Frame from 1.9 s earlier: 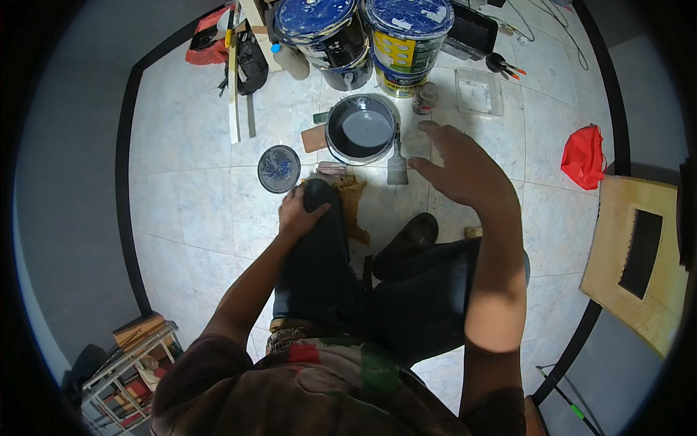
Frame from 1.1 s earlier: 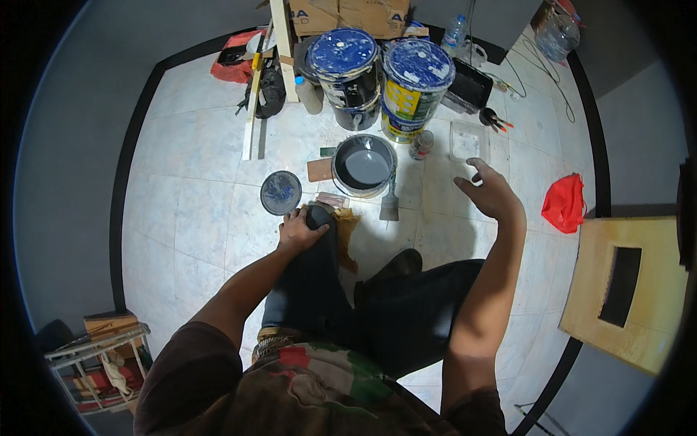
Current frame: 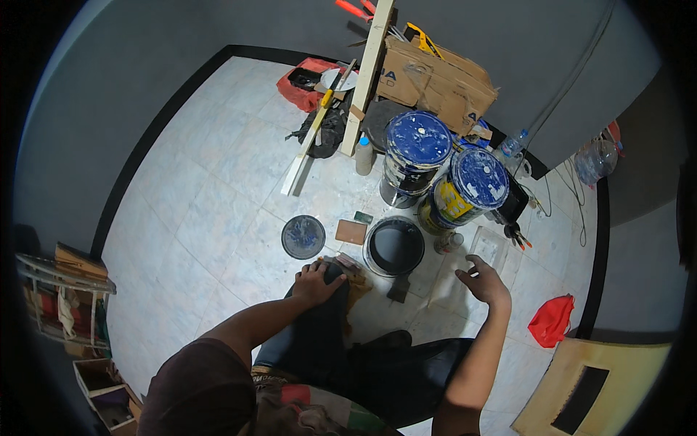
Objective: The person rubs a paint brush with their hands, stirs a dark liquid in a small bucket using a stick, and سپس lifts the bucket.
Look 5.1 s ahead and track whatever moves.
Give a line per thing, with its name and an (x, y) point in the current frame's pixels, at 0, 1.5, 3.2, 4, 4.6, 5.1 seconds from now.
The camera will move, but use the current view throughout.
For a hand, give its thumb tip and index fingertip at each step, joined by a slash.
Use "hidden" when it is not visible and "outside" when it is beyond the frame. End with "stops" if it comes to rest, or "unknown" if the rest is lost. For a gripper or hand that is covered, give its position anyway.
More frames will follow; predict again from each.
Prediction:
paint-stained wooden stirring stick: (345, 74) (345, 74) (343, 74) (348, 112) (466, 300) (472, 307)
left hand: (344, 279)/(326, 262) (310, 248)/(318, 250) (277, 245)/(239, 246) (267, 241)/(245, 238) (423, 280)/(437, 290) (418, 298)/(428, 274)
right hand: (457, 273)/(469, 259) (436, 277)/(449, 257) (347, 84)/(351, 83) (382, 115)/(388, 110) (526, 263)/(513, 255) (493, 302)/(503, 291)

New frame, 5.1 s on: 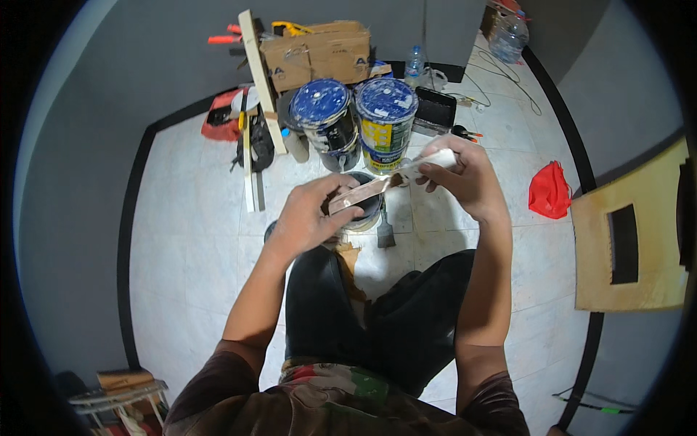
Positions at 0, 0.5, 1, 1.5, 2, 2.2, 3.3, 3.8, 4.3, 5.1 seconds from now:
paint-stained wooden stirring stick: (390, 182) (303, 164) (317, 161) (528, 257) (585, 267) (587, 233) (548, 227) (549, 220) (569, 214) (553, 223)
left hand: (358, 211)/(353, 186) (326, 211)/(328, 191) (324, 207)/(326, 205) (520, 234)/(515, 232) (487, 225)/(485, 227) (410, 246)/(406, 244) (480, 183)/(486, 181) (514, 287)/(513, 283) (517, 193)/(538, 180) (493, 208)/(506, 196)
right hand: (419, 173)/(425, 160) (404, 214)/(406, 199) (404, 215)/(409, 201) (539, 295)/(548, 293) (569, 309)/(574, 313) (569, 286)/(577, 287) (536, 286)/(546, 281) (541, 273)/(550, 274) (552, 282)/(565, 287) (539, 276)/(551, 274)

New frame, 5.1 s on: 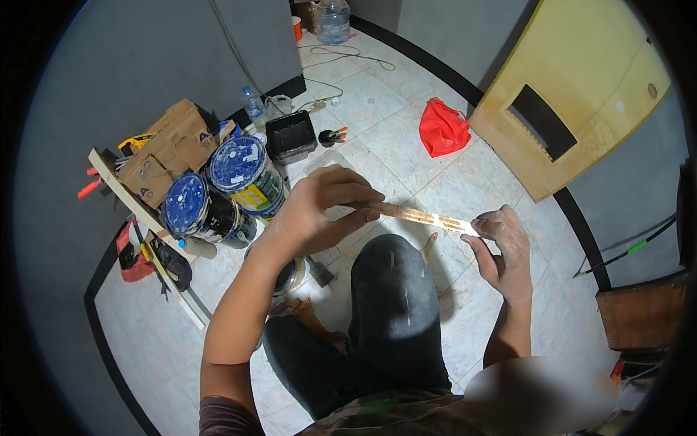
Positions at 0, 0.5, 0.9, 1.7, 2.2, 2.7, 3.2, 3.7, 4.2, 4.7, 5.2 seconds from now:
paint-stained wooden stirring stick: (419, 217) (435, 199) (346, 219) (274, 266) (283, 265) (283, 263) (273, 258) (282, 256) (283, 261) (280, 250) (277, 262)
small open bucket of dark paint: (288, 275) (288, 275) (288, 275) (278, 267) (276, 266) (279, 265) stops
left hand: (371, 213)/(375, 193) (285, 178)/(292, 190) (310, 293)/(312, 291) (260, 290)/(262, 284) (254, 290)/(258, 282) (258, 289)/(262, 282) (255, 290)/(262, 279) stops
right hand: (466, 238)/(477, 230) (485, 232)/(498, 226) (398, 237)/(395, 220) (283, 258)/(285, 257) (283, 260)/(286, 259) (285, 263)/(289, 259) (277, 259)/(280, 255) (282, 257)/(286, 250) (283, 260)/(286, 252) (282, 254)/(285, 246) (277, 260)/(281, 255)

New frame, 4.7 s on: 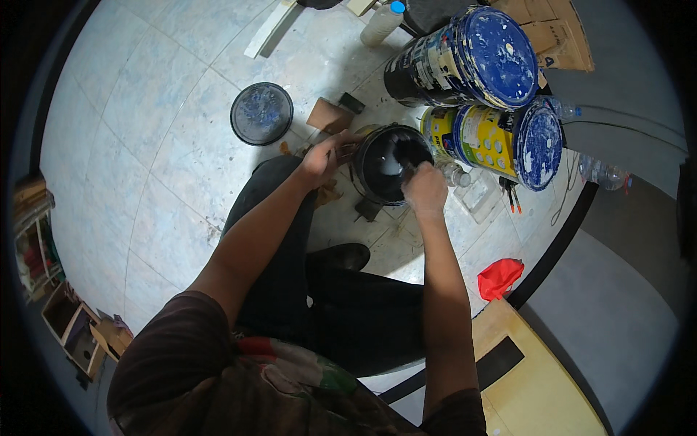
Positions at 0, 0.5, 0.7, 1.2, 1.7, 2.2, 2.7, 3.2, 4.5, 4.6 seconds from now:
paint-stained wooden stirring stick: (406, 166) (391, 163) (393, 174) (406, 152) (387, 174) (407, 166) (385, 169) (410, 157) (450, 188) (452, 193)
right hand: (403, 171)/(412, 171) (395, 167)/(401, 168) (395, 169)/(400, 173) (407, 163)/(410, 166) (394, 166)/(399, 170) (408, 168)/(412, 170) (395, 167)/(398, 171) (413, 160)/(422, 162) (474, 202)/(480, 204) (478, 208)/(483, 210)

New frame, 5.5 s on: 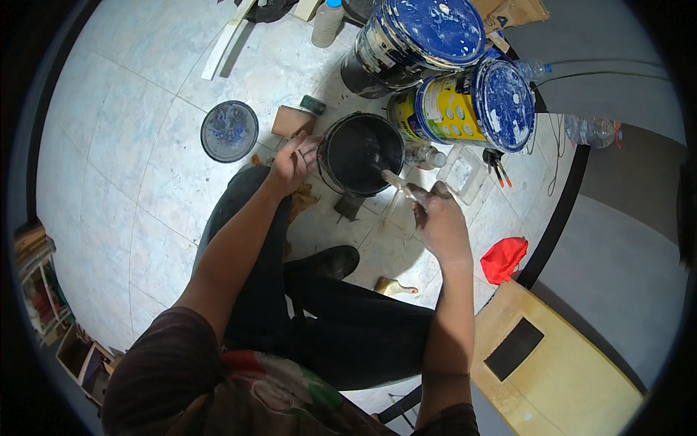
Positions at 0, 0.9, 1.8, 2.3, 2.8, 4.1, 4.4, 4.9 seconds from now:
paint-stained wooden stirring stick: (399, 183) (423, 200) (375, 147) (361, 166) (377, 143) hidden hidden hidden
left hand: (301, 132)/(322, 136) (302, 131)/(323, 130) (303, 133)/(323, 129) (305, 135)/(324, 130) (306, 132)/(326, 129) (294, 126)/(320, 125) (291, 125)/(312, 119) (504, 435)/(560, 392)
right hand: (421, 206)/(416, 188) (453, 237)/(450, 212) (375, 160)/(378, 160) (369, 163)/(372, 159) (376, 150)/(375, 151) (369, 146)/(366, 148) (373, 143)/(370, 143) (386, 159)/(387, 162)

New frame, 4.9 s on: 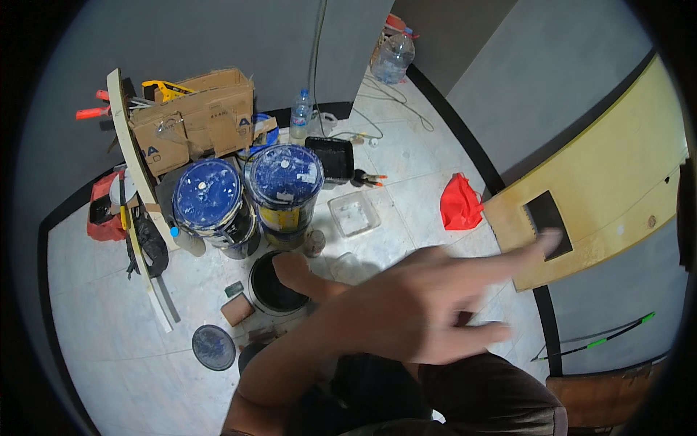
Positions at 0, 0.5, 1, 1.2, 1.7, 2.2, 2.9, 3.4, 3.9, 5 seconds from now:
paint-stained wooden stirring stick: hidden hidden hidden hidden (284, 268) (320, 267) (319, 271) (308, 286) (326, 285) (307, 277)
left hand: (488, 343)/(510, 248) (367, 333)/(367, 298) (284, 313)/(241, 281) (297, 307)/(244, 275) (300, 311)/(244, 285) unknown
right hand: (289, 272)/(293, 273) (286, 272)/(290, 272) (284, 280)/(289, 275) (282, 272)/(290, 268) (284, 267)/(293, 259) (336, 257)/(349, 251) (342, 261)/(354, 265) (341, 292)/(317, 283) (371, 288)/(341, 281) (344, 274)/(318, 267)

